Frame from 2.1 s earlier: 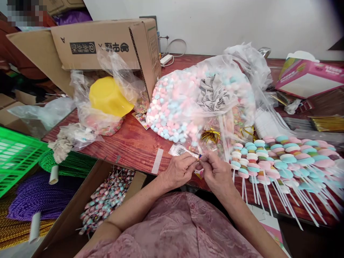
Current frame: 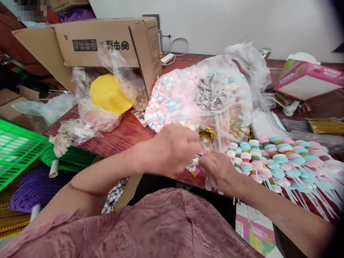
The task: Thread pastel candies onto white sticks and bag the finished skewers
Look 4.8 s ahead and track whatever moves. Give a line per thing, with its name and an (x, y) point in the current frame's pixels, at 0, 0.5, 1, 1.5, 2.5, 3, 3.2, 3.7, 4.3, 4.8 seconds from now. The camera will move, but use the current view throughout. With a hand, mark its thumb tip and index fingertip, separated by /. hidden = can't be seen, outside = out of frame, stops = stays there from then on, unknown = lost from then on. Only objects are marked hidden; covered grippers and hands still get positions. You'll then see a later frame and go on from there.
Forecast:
wrapped pastel candy skewer: (194, 162) (204, 175) (181, 161) hidden hidden hidden hidden hidden hidden hidden
pastel candy skewer: hidden hidden hidden hidden (335, 164) (286, 164) (269, 164) (230, 164) (212, 163) (206, 168)
left hand: (200, 170)/(194, 171) (200, 153)/(199, 133) (185, 167)/(188, 162) (128, 175)/(136, 168) (184, 156)/(191, 158) (189, 155)/(188, 160) (187, 157)/(189, 160) (182, 160)/(184, 163) (184, 159)/(180, 160) (182, 158)/(182, 162)
right hand: (204, 165)/(202, 172) (196, 156)/(197, 164) (188, 159)/(191, 163) (180, 171)/(177, 172) (339, 180)/(338, 178) unknown

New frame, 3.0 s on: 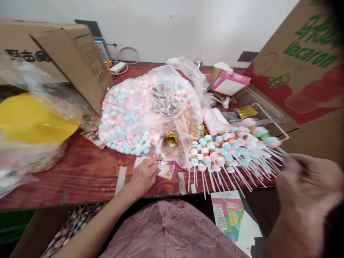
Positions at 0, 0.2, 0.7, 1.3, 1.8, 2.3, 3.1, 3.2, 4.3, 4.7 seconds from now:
pastel candy skewer: (230, 151) (220, 155) (193, 165) (180, 169) (175, 176) (172, 175) (170, 176) (170, 178) (166, 178) (164, 176)
clear printed candy wrapper: (159, 168) (159, 168) (155, 168) (156, 169) (156, 170) (157, 171) (156, 178) (158, 181) (159, 180) (161, 178)
left hand: (159, 167)/(159, 172) (157, 170)/(160, 172) (153, 174)/(157, 177) (154, 173)/(150, 176) (152, 174)/(153, 177) (154, 177)/(156, 179) (160, 184)/(157, 183) (159, 184)/(158, 184) (168, 187)/(163, 184) (170, 183)/(164, 181)

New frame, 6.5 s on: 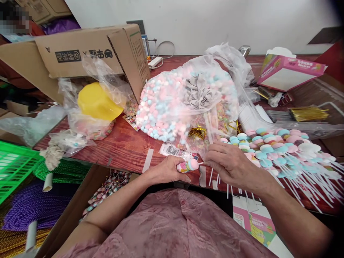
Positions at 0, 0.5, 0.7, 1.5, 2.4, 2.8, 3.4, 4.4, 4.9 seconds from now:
pastel candy skewer: (185, 166) (184, 167) (181, 170) (173, 174) (182, 160) (174, 174) (169, 168) (167, 166) (167, 165)
clear printed candy wrapper: (183, 167) (183, 168) (181, 170) (173, 174) (182, 160) (174, 174) (169, 168) (167, 166) (167, 165)
gold twist tie: hidden hidden hidden hidden hidden hidden hidden (224, 124) (203, 126)
left hand: (191, 182)/(185, 175) (188, 181)/(186, 171) (188, 180)/(184, 173) (186, 165)/(183, 169) (187, 157)/(193, 158) (191, 160)/(186, 167) (182, 166)/(176, 174) (178, 157)/(175, 166) (178, 153)/(176, 161)
right hand: (208, 160)/(208, 168) (203, 160)/(204, 167) (198, 165)/(199, 171) (187, 162)/(183, 165) (190, 157)/(184, 156) (195, 162)/(182, 158) (189, 164)/(182, 161) (226, 126)/(225, 129) (204, 134)/(202, 135)

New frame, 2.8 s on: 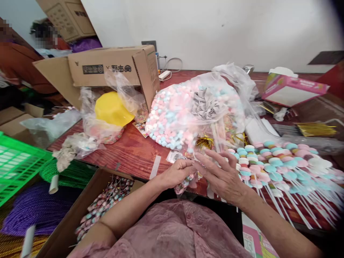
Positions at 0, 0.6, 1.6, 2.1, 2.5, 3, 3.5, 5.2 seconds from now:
pastel candy skewer: (184, 182) (178, 176) (175, 174) (175, 172) (183, 168) (182, 170) (184, 177) (182, 175)
clear printed candy wrapper: (184, 182) (178, 176) (175, 174) (175, 172) (183, 168) (182, 170) (184, 177) (182, 175)
gold twist tie: hidden hidden (230, 136) (212, 136) (185, 157) (185, 162) (191, 168) hidden
left hand: (201, 168)/(195, 176) (191, 174)/(184, 182) (186, 165)/(183, 174) (187, 161)/(184, 169) (187, 164)/(188, 170) (187, 165)/(187, 173) (192, 175)/(186, 181) unknown
right hand: (205, 171)/(192, 166) (198, 173)/(190, 169) (232, 137)/(231, 140) (212, 144)/(210, 145) (191, 163)/(180, 156) (192, 169)/(188, 160) (192, 176)/(194, 182) (197, 167)/(196, 174)

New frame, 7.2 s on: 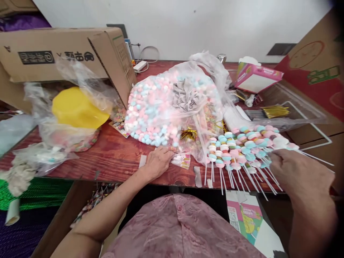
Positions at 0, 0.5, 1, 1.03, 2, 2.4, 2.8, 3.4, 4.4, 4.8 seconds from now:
pastel candy skewer: (275, 140) (249, 145) (221, 149) (219, 150) (187, 166) (183, 167) (176, 175) (177, 176) (180, 158) (179, 155)
clear printed candy wrapper: (176, 158) (176, 158) (173, 157) (173, 157) (172, 160) (171, 166) (171, 175) (172, 176) (163, 145) (163, 143)
left hand: (171, 157)/(172, 158) (171, 160)/(172, 162) (170, 160)/(170, 165) (169, 161)/(169, 165) (172, 165)/(166, 168) (172, 171)/(174, 159) (186, 185)/(181, 177) (177, 185)/(186, 161) (161, 132)/(164, 137) (163, 131)/(162, 125)

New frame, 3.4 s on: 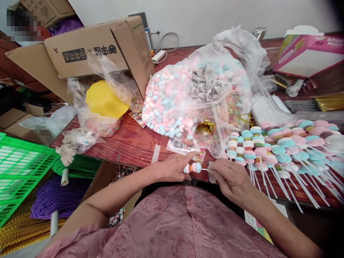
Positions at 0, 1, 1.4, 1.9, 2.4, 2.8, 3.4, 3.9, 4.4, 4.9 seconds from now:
pastel candy skewer: (190, 168) (194, 150) (193, 147) (188, 148) (191, 148) (189, 150) (184, 152) (185, 149) (180, 152) (182, 152)
clear printed candy wrapper: (185, 168) (178, 136) (177, 133) (177, 134) (176, 136) (175, 139) (177, 140) (173, 138) (168, 140) (169, 142)
left hand: (189, 177)/(200, 155) (176, 122)/(178, 127) (178, 121)/(177, 115) (178, 118)/(183, 116) (168, 118)/(185, 123) (174, 123)/(182, 137) (175, 126)/(183, 140) (166, 124)/(176, 134) (167, 127)/(173, 140) (171, 132)/(175, 142)
right hand: (213, 170)/(209, 175) (219, 167)/(214, 165) (211, 162)/(208, 167) (204, 168)/(198, 166) (209, 163)/(204, 162) (204, 166)/(201, 167) (196, 168)/(195, 176) (201, 168)/(194, 165) (198, 172)/(191, 165) (203, 169)/(195, 162)

